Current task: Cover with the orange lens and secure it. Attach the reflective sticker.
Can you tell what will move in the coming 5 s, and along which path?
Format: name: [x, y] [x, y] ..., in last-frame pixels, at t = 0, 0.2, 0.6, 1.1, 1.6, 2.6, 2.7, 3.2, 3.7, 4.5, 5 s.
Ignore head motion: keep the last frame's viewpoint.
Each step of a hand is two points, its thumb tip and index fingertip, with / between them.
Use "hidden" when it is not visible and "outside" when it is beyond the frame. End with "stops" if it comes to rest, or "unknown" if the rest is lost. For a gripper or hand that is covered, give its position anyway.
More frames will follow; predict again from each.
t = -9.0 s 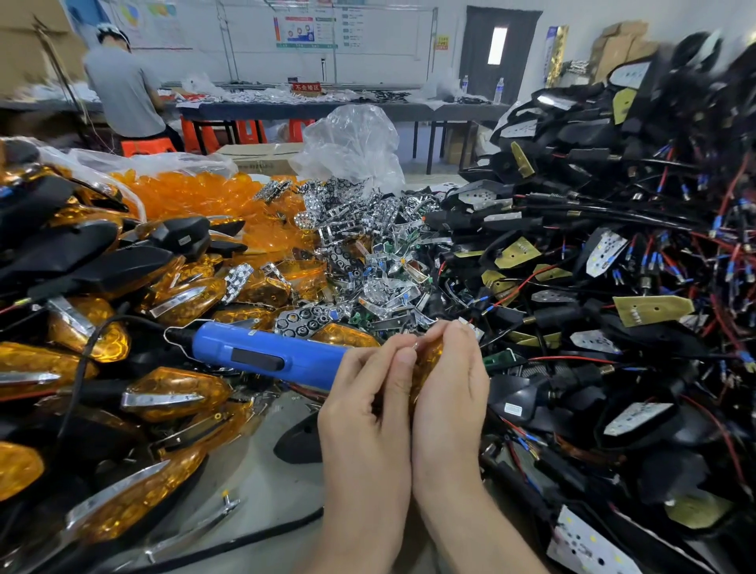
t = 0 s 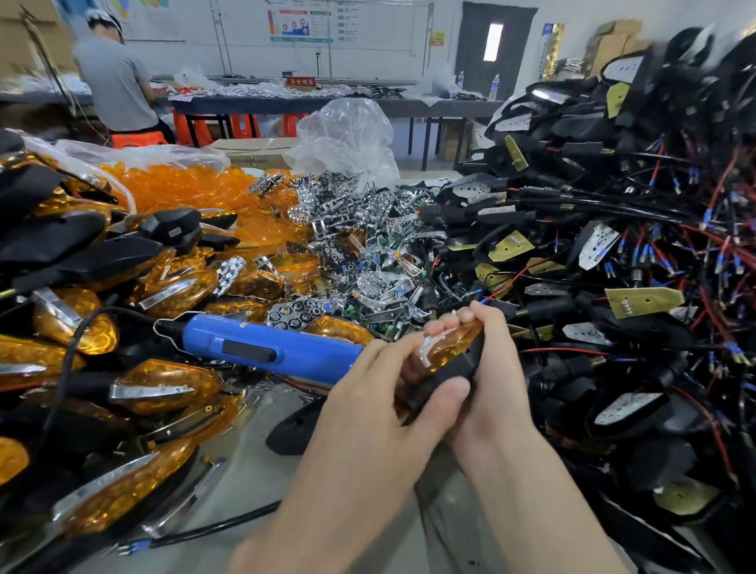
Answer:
black turn signal with orange lens: hidden hidden [452, 357] [433, 364] [418, 373] [399, 382] [398, 383] [467, 362] [471, 360] [452, 361] [437, 370]
chrome trim strip: hidden hidden [431, 339] [415, 335] [402, 343] hidden hidden hidden hidden hidden hidden
chrome trim strip: hidden hidden hidden hidden hidden hidden hidden hidden [405, 302] [381, 270] [392, 274]

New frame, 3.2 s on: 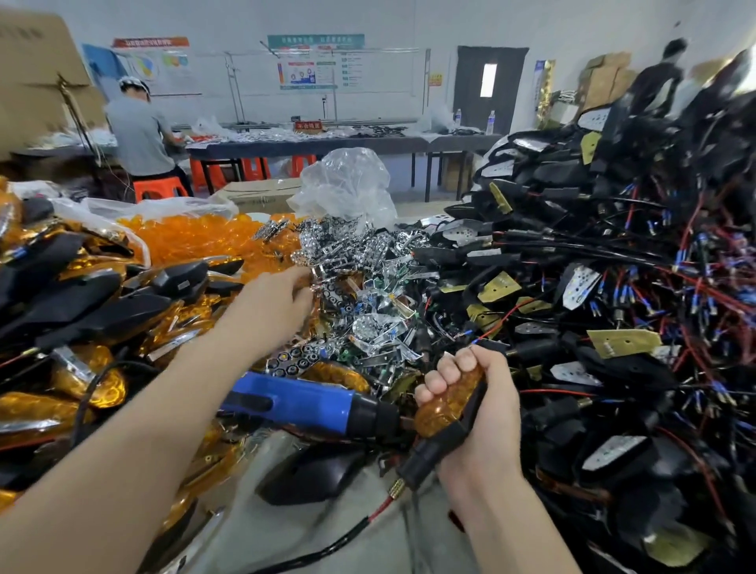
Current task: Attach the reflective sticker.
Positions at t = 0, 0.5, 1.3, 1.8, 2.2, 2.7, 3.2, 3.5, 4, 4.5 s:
black turn signal with orange lens: [452, 408] [457, 406] [438, 407] [423, 417] [426, 419] [415, 425] [428, 416] [437, 415] [441, 418] [434, 405]
chrome trim strip: hidden [400, 344] [372, 318] [376, 328] [404, 390] [400, 393] [411, 401] [417, 403] [422, 411] [413, 389]
left hand: [310, 282]/[313, 264] [377, 353]/[390, 340] [355, 311]/[371, 312] [364, 344]/[379, 311] [399, 405]/[411, 377] [400, 408]/[408, 373] [404, 412]/[410, 398] [403, 422]/[414, 403] [440, 478]/[431, 396] [439, 458]/[423, 384]
right hand: [464, 340]/[471, 368] [470, 339]/[474, 365] [443, 337]/[441, 360] [421, 337]/[422, 367] [438, 332]/[441, 379] [425, 335]/[425, 391] [445, 333]/[437, 383] [459, 333]/[451, 375] [460, 339]/[461, 376] [463, 326]/[450, 360]

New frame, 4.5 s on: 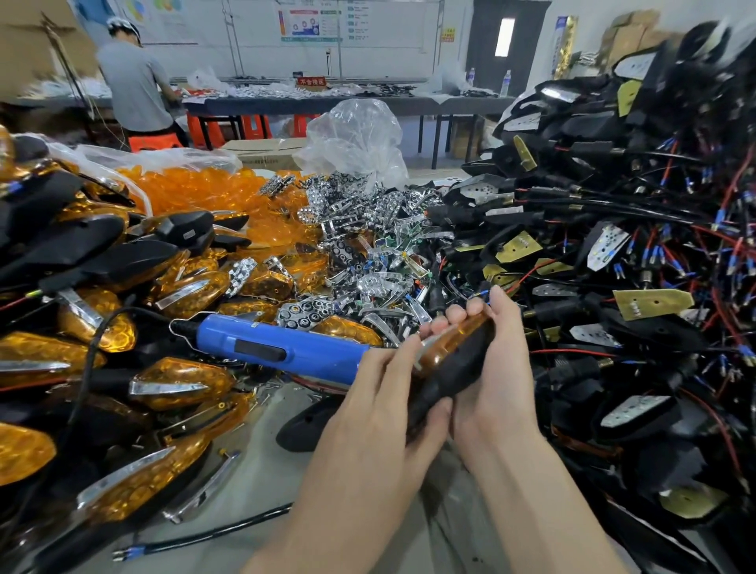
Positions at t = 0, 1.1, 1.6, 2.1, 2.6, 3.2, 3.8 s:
black turn signal with orange lens: [454, 357] [450, 350] [448, 349] [444, 345] [425, 348] [426, 348] [440, 348]
left hand: [461, 408]/[444, 335] [296, 403]/[329, 372] [291, 407]/[315, 369] [316, 392]/[330, 379] [412, 315]/[432, 298] [420, 314]/[445, 309] [361, 342]/[374, 295]
right hand: [486, 280]/[472, 312] [440, 308]/[438, 295] [438, 297]/[432, 303] [455, 290]/[430, 303] [446, 290]/[398, 307] [448, 296]/[401, 296] [467, 296]/[431, 310]

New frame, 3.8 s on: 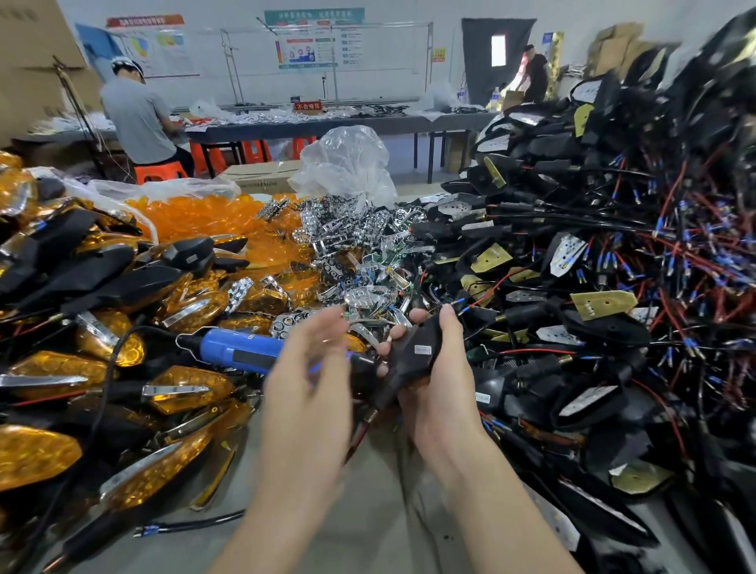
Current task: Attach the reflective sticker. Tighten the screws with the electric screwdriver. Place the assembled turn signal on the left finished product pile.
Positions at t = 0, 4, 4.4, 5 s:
black turn signal with orange lens: [416, 352] [403, 348] [408, 342] [265, 125]
blue electric screwdriver: [281, 357] hidden [257, 344] [314, 359]
right hand: [437, 304]/[407, 318] [438, 315]/[402, 315] [442, 287]/[400, 291] [325, 75]/[286, 77]

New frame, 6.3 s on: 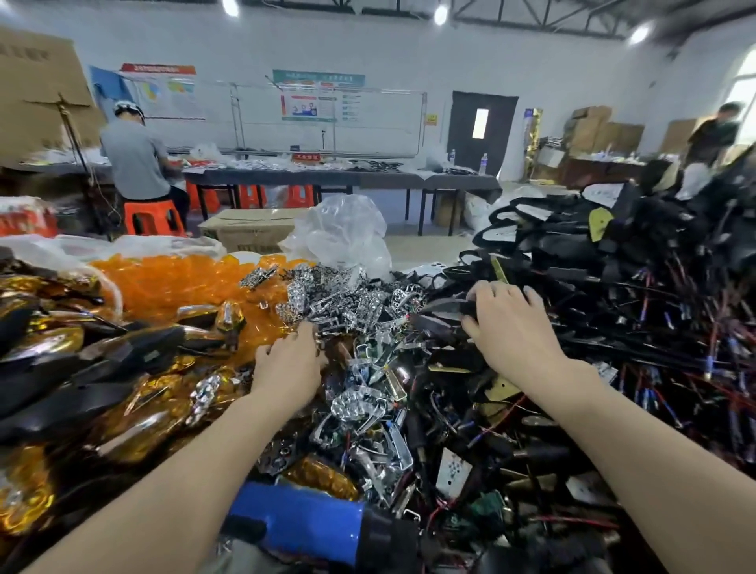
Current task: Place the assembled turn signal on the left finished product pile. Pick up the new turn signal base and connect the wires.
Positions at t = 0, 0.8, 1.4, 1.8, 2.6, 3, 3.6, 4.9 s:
black wired base with white LED board: [461, 310] [493, 260] [489, 519] [481, 528] [477, 539] [476, 542] [451, 539] [452, 544]
chrome perforated reflector insert: [310, 330] [211, 310] outside hidden hidden hidden hidden [282, 501]
left hand: [320, 351]/[313, 328] [216, 335]/[263, 278] outside outside/[375, 562] outside outside outside [288, 563]/[296, 455]
right hand: [464, 310]/[476, 294] [465, 232]/[456, 222] [452, 496]/[454, 478] [442, 503]/[432, 474] [444, 499]/[443, 494] [448, 492]/[441, 504] [418, 511]/[387, 497] [450, 492]/[430, 513]

